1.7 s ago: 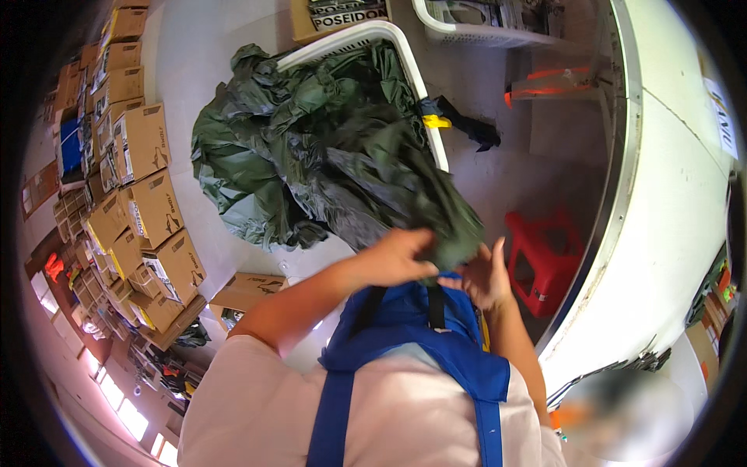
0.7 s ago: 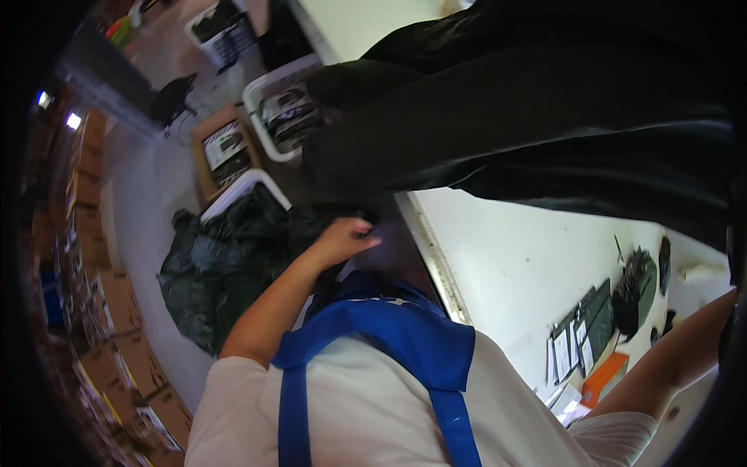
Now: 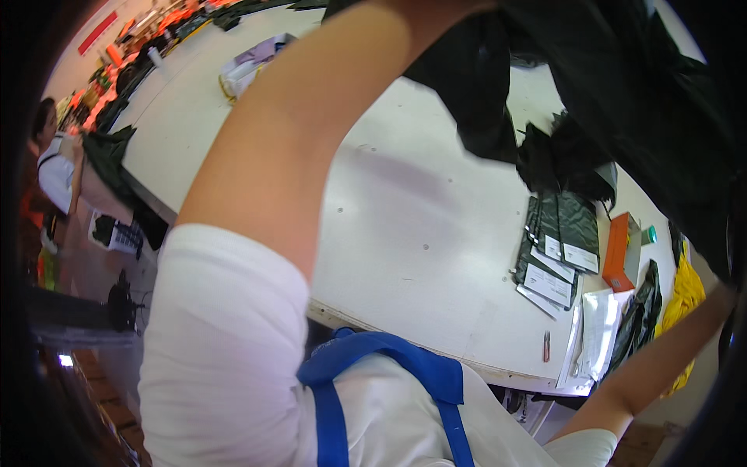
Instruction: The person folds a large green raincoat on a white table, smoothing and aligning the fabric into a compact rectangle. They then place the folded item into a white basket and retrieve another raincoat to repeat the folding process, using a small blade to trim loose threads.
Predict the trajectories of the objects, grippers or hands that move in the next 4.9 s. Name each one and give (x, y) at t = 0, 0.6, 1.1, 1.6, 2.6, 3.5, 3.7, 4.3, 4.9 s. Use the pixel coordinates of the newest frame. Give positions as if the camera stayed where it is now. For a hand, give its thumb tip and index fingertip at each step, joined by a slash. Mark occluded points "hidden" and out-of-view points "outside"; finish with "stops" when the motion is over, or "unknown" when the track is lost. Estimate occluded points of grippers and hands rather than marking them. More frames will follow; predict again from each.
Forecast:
dark green raincoat: (595, 82) (438, 176) (417, 184) (398, 190) (372, 195) (367, 217) (371, 217) (384, 232) (381, 244)
left hand: (525, 39)/outside (402, 234)/(398, 194) (336, 180)/(335, 170) (375, 318)/(398, 305) (367, 291)/(368, 264) (398, 275)/(409, 253) (399, 295)/(410, 274) (320, 302)/(317, 299) (310, 301)/(304, 298)
right hand: (694, 187)/(689, 183) (415, 283)/(412, 278) (460, 262)/(470, 253) (467, 220)/(488, 206) (405, 280)/(412, 255) (433, 300)/(457, 276) (411, 322)/(431, 298) (489, 319)/(484, 316) (411, 383)/(406, 371)

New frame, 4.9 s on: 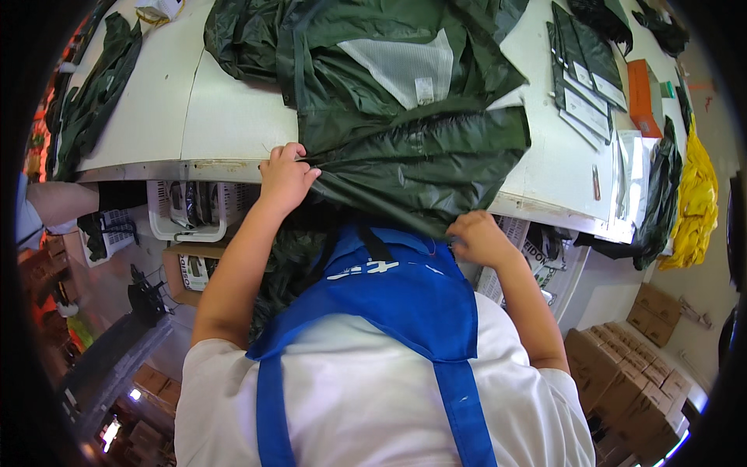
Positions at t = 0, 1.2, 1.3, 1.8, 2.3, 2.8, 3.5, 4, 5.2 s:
dark green raincoat: (385, 82) (388, 78) (393, 75) (386, 72) (388, 75) (381, 66) (371, 45) (365, 42) (373, 29)
left hand: (314, 176)/(307, 175) (427, 194)/(440, 177) (427, 192)/(438, 175) (429, 180)/(437, 150) unknown
right hand: (459, 247)/(451, 233) (504, 169)/(502, 161) (480, 172)/(482, 151) (455, 213)/(471, 177) (444, 211)/(451, 189) (447, 208)/(429, 181) (435, 146)/(449, 131) (437, 162)/(430, 140) (442, 120)/(447, 109)

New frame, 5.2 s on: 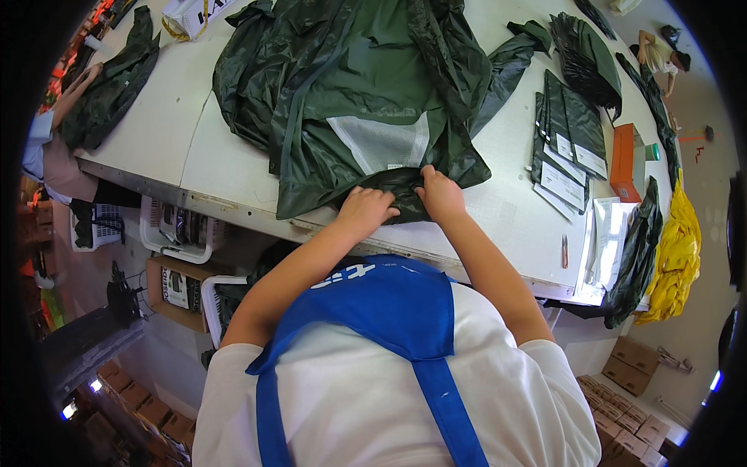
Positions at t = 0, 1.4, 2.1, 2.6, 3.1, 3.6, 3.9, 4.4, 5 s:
dark green raincoat: (368, 93) (359, 90) (357, 99) (361, 104) (361, 107) (359, 108) (358, 110) (357, 113) (362, 117)
left hand: (395, 213)/(384, 205) (371, 185)/(369, 177) (362, 204)/(360, 196) (408, 206)/(415, 189) (416, 208)/(417, 202) (418, 211)/(414, 209) (408, 207)/(404, 206) (408, 204)/(404, 204) (304, 206)/(299, 198)
right hand: (419, 188)/(426, 178) (417, 194)/(417, 178) (413, 195)/(419, 193) (432, 193)/(430, 174) (437, 204)/(434, 188) (430, 215)/(433, 207) (425, 213)/(429, 207) (425, 214)/(429, 209) (460, 214)/(477, 197)

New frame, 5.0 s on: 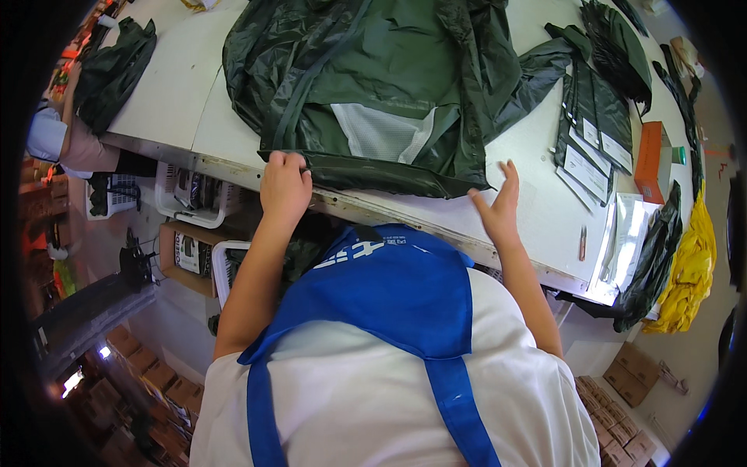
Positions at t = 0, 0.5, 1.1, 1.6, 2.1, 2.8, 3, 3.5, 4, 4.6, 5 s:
dark green raincoat: (373, 82) (384, 81) (394, 89) (388, 88) (389, 92) (391, 95) (393, 97) (396, 96) (390, 100) (364, 90) (354, 91)
small red thread snips: (582, 243) (582, 243) (521, 174) (503, 160) (482, 167) (473, 161) (474, 162) (488, 154) (520, 187) (348, 167) (345, 157)
left hand: (311, 171)/(306, 163) (453, 181)/(468, 169) (456, 197)/(480, 188) (463, 202)/(478, 192) (462, 169)/(456, 153) (446, 171)/(445, 150) (445, 171)/(439, 153) (449, 175)/(455, 166) (277, 174)/(258, 174) (341, 191)/(304, 159) (345, 195)/(309, 157)
right hand: (474, 188)/(493, 171) (528, 190)/(545, 177) (522, 184)/(524, 168) (497, 165)/(498, 158) (461, 175)/(457, 168) (469, 172)/(478, 159) (471, 172)/(481, 161) (478, 163)/(486, 156) (514, 188)/(517, 181) (347, 177)/(343, 156) (350, 170)/(356, 152)

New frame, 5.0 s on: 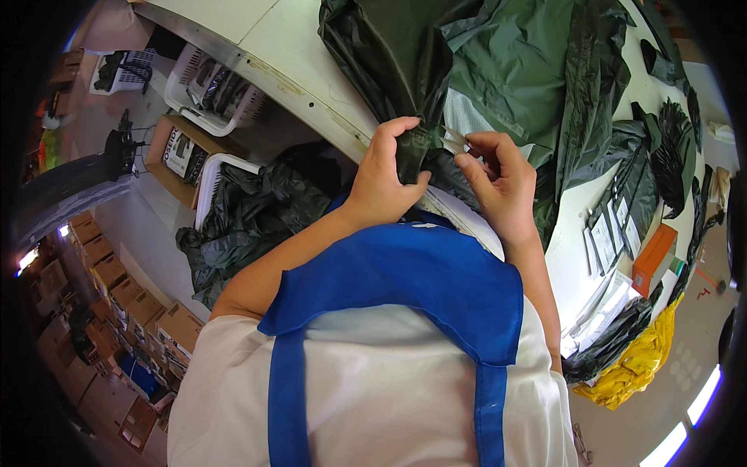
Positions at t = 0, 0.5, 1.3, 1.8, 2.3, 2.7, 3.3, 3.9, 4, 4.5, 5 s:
dark green raincoat: (496, 82) (498, 83) (497, 83) (494, 86) (491, 80) (519, 106) (550, 112) (560, 116) (561, 118) (571, 125) (576, 123)
small red thread snips: (466, 146) (475, 155) (451, 145) (444, 143) (491, 146) (537, 251) (546, 154) (607, 203) (614, 210) (664, 269) (568, 222)
left hand: (426, 175)/(412, 119) (428, 171)/(412, 116) (417, 153)/(421, 130) (424, 164)/(422, 133) (438, 199)/(454, 165) (420, 48)/(377, 6) (443, 204)/(459, 205) (509, 168)/(534, 147) (513, 172)/(539, 151) (520, 199)/(541, 148) (521, 210)/(554, 157)
right hand: (457, 158)/(469, 143) (459, 159)/(468, 147) (444, 158)/(455, 140) (444, 154)/(454, 141) (487, 162)/(492, 142) (535, 260)/(536, 250) (568, 146)/(539, 128) (585, 196)/(579, 187) (586, 202)/(579, 190) (646, 254)/(634, 224) (545, 200)/(559, 195)

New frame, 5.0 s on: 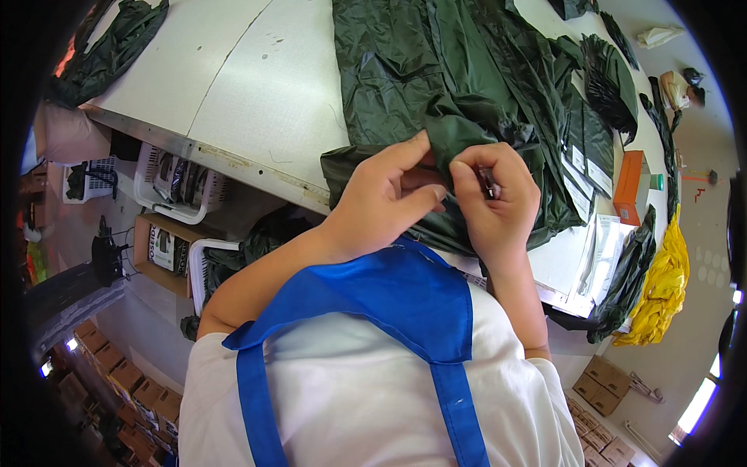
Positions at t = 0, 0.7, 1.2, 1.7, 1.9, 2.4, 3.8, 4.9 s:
dark green raincoat: (455, 99) (455, 98) (460, 104) (449, 105) (448, 115) (439, 133) (418, 101) (419, 112)
small red thread snips: (486, 182) (480, 181) (470, 174) (431, 200) (484, 169) (502, 210) (470, 127) (526, 107)
left hand: (438, 191)/(451, 136) (417, 162)/(444, 123) (429, 183)/(415, 135) (266, 120)/(274, 100) (157, 130)/(147, 110) (344, 189)/(344, 176) (343, 143)/(344, 136) (368, 114)/(369, 91)
right hand: (458, 174)/(465, 164) (464, 187)/(488, 170) (471, 193)/(458, 176) (414, 191)/(421, 177) (468, 169)/(478, 164) (495, 209)/(504, 214) (459, 128)/(452, 113) (522, 107)/(528, 107)

